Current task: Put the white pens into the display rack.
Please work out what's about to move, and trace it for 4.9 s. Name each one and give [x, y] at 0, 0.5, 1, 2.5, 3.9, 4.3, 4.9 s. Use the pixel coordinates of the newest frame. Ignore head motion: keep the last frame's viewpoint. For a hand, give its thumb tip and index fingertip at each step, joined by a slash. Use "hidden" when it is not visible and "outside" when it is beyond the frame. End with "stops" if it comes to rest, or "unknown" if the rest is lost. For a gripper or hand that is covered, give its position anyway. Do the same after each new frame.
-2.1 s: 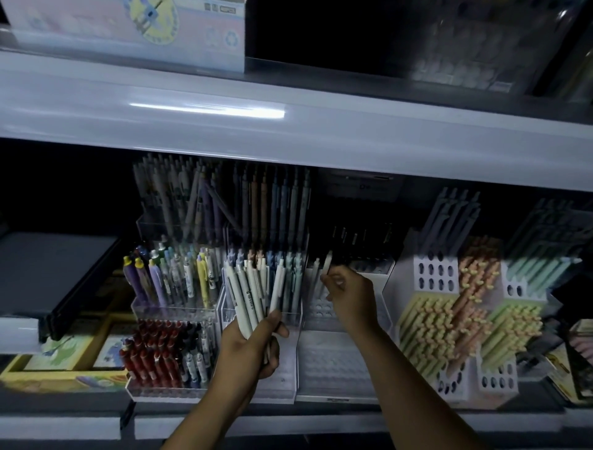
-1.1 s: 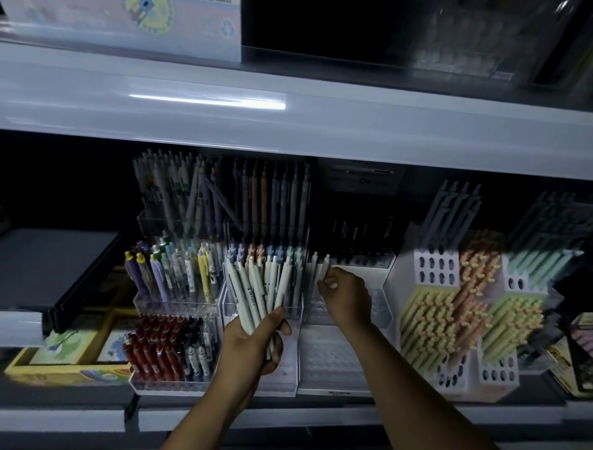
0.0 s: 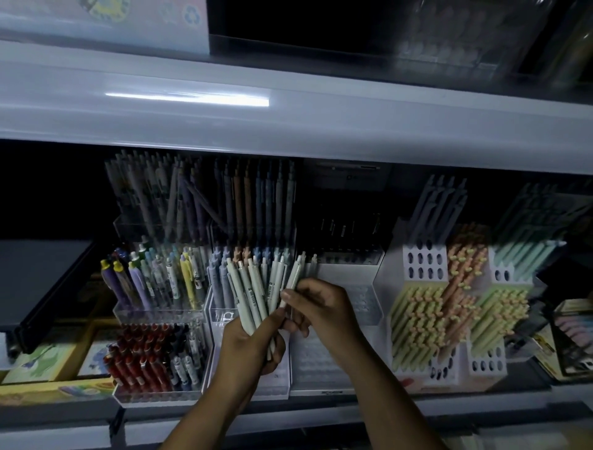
white pen: [291, 283] [344, 259] [322, 266] [318, 275] stops
white pen: hidden hidden hidden [287, 295] [328, 274] stops
white pen: hidden hidden hidden hidden [281, 289] [285, 289] [304, 293]
right hand: [285, 291]/[288, 306] [340, 260]/[341, 271] [317, 270]/[324, 275] [286, 305]/[281, 315] [327, 277]/[332, 282] [322, 293]/[319, 294] [308, 289]/[305, 291]

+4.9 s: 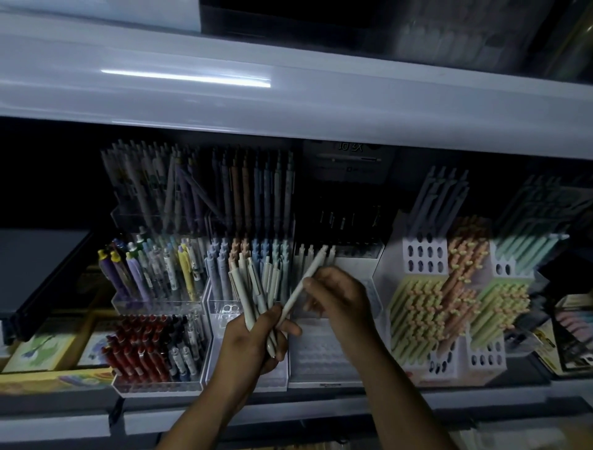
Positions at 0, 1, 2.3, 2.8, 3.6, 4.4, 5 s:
bundle of white pens: [253, 300] [250, 297] [251, 304] [263, 307] [264, 304] [259, 297] [271, 296]
white pen: [302, 285] [338, 256] [335, 267] stops
white pen: hidden hidden hidden [290, 298] [359, 266] [345, 267] [341, 264]
left hand: [275, 305]/[296, 331] [267, 306]/[282, 308] [266, 311]/[282, 308] [282, 311]/[296, 339] [283, 307]/[295, 306] [279, 308]/[291, 299] [286, 308]/[301, 317]
right hand: [306, 281]/[304, 283] [342, 257]/[345, 262] [344, 279]/[347, 268] [292, 307]/[289, 307] [365, 262]/[362, 271] [349, 272]/[357, 282] [329, 278]/[327, 276]

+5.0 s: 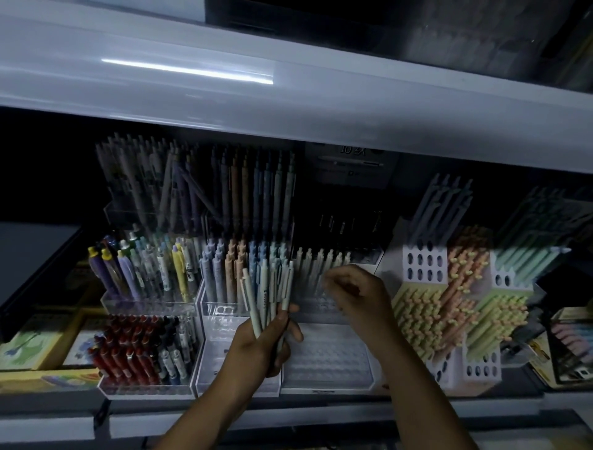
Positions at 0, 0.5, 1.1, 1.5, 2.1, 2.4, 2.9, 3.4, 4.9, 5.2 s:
bundle of white pens: [266, 301] [280, 299] [271, 301] [266, 298] [267, 298] [274, 297] [279, 299] [270, 297] stops
white pen: [288, 286] [322, 292] [354, 269] [352, 271] stops
white pen: hidden hidden hidden hidden hidden hidden [309, 291] [357, 267] [362, 272] [361, 275]
left hand: [281, 313]/[297, 323] [301, 315]/[316, 341] [289, 313]/[304, 326] [281, 312]/[296, 316] [283, 312]/[297, 320] [290, 306]/[300, 324] [298, 310]/[310, 348] [292, 305]/[300, 331] [291, 309]/[305, 327] [289, 310]/[304, 326]
right hand: [326, 283]/[324, 282] [336, 266]/[334, 264] [360, 251]/[361, 246] [356, 257]/[355, 256] [358, 257]/[359, 262] [356, 256]/[361, 256] [314, 276]/[314, 271] [367, 243]/[368, 239] [375, 248]/[372, 247] [376, 255]/[371, 255]

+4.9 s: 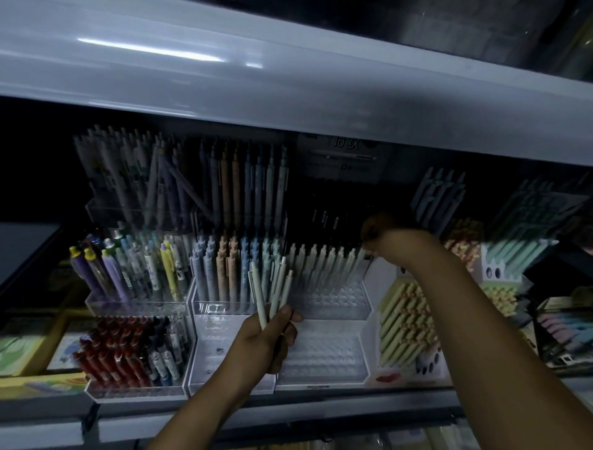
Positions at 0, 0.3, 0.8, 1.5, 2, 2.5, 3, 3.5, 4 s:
bundle of white pens: [269, 296] [268, 297] [269, 299] [269, 305] [266, 297] [267, 298] [266, 296] [261, 299] [259, 303]
white pen: [285, 291] [283, 292] [291, 292] [322, 287] [367, 265] [362, 270] stops
white pen: hidden hidden hidden hidden hidden [288, 283] [277, 284] [273, 287] [280, 292]
left hand: [285, 307]/[300, 323] [284, 307]/[299, 323] [286, 307]/[305, 318] [296, 314]/[310, 328] [290, 308]/[298, 316] [289, 307]/[304, 312] [284, 309]/[296, 310] [279, 311]/[292, 311] [284, 311]/[290, 343]
right hand: [369, 243]/[366, 242] [370, 250]/[365, 250] [361, 250]/[361, 240] [342, 261]/[340, 259] [380, 248]/[379, 247] [369, 241]/[362, 244] [375, 245]/[373, 252] [375, 252]/[370, 247] [281, 310]/[277, 312]

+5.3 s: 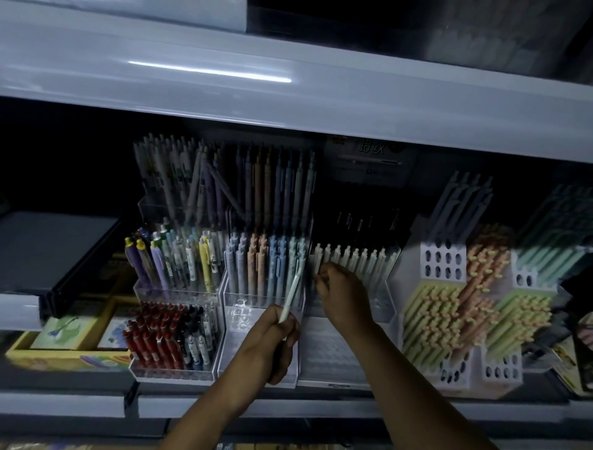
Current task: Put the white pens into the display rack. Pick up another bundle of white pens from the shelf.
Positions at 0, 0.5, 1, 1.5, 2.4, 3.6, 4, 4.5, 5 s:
white pen: [290, 298] [295, 310] [293, 310] [316, 292] [322, 270] hidden hidden hidden hidden
left hand: [289, 315]/[288, 337] [299, 324]/[309, 314] [298, 323]/[300, 315] [301, 319]/[309, 322] [278, 329]/[280, 322] [222, 381]/[214, 368] unknown
right hand: [318, 275]/[323, 281] [316, 275]/[320, 277] [312, 292]/[314, 291] [311, 294]/[315, 302] [322, 274]/[328, 282] [248, 341]/[242, 323] outside unknown

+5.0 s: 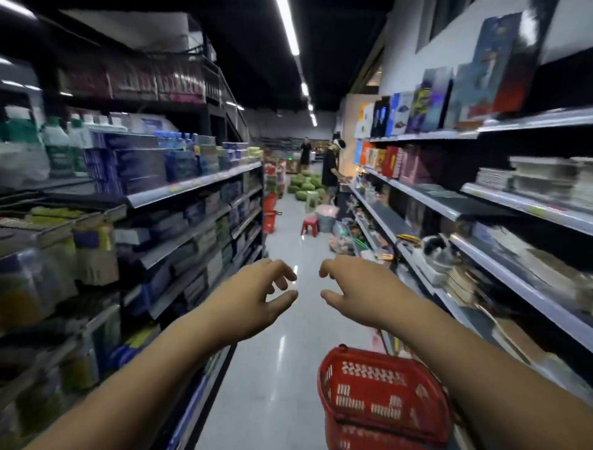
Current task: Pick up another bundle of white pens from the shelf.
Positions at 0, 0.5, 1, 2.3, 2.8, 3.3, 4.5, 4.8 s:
left hand: [300, 293]/[298, 282] [268, 207]/[269, 201] [307, 181]/[308, 178] [423, 186]/[428, 182] [444, 194]/[452, 192] [445, 195]/[457, 193] [445, 195]/[457, 189] [447, 193]/[453, 188]
right hand: [320, 287]/[320, 268] [283, 207]/[285, 201] [315, 181]/[318, 179] [432, 188]/[433, 188] [457, 191]/[454, 193] [459, 193]/[454, 195] [458, 194]/[453, 195] [461, 189]/[458, 191]

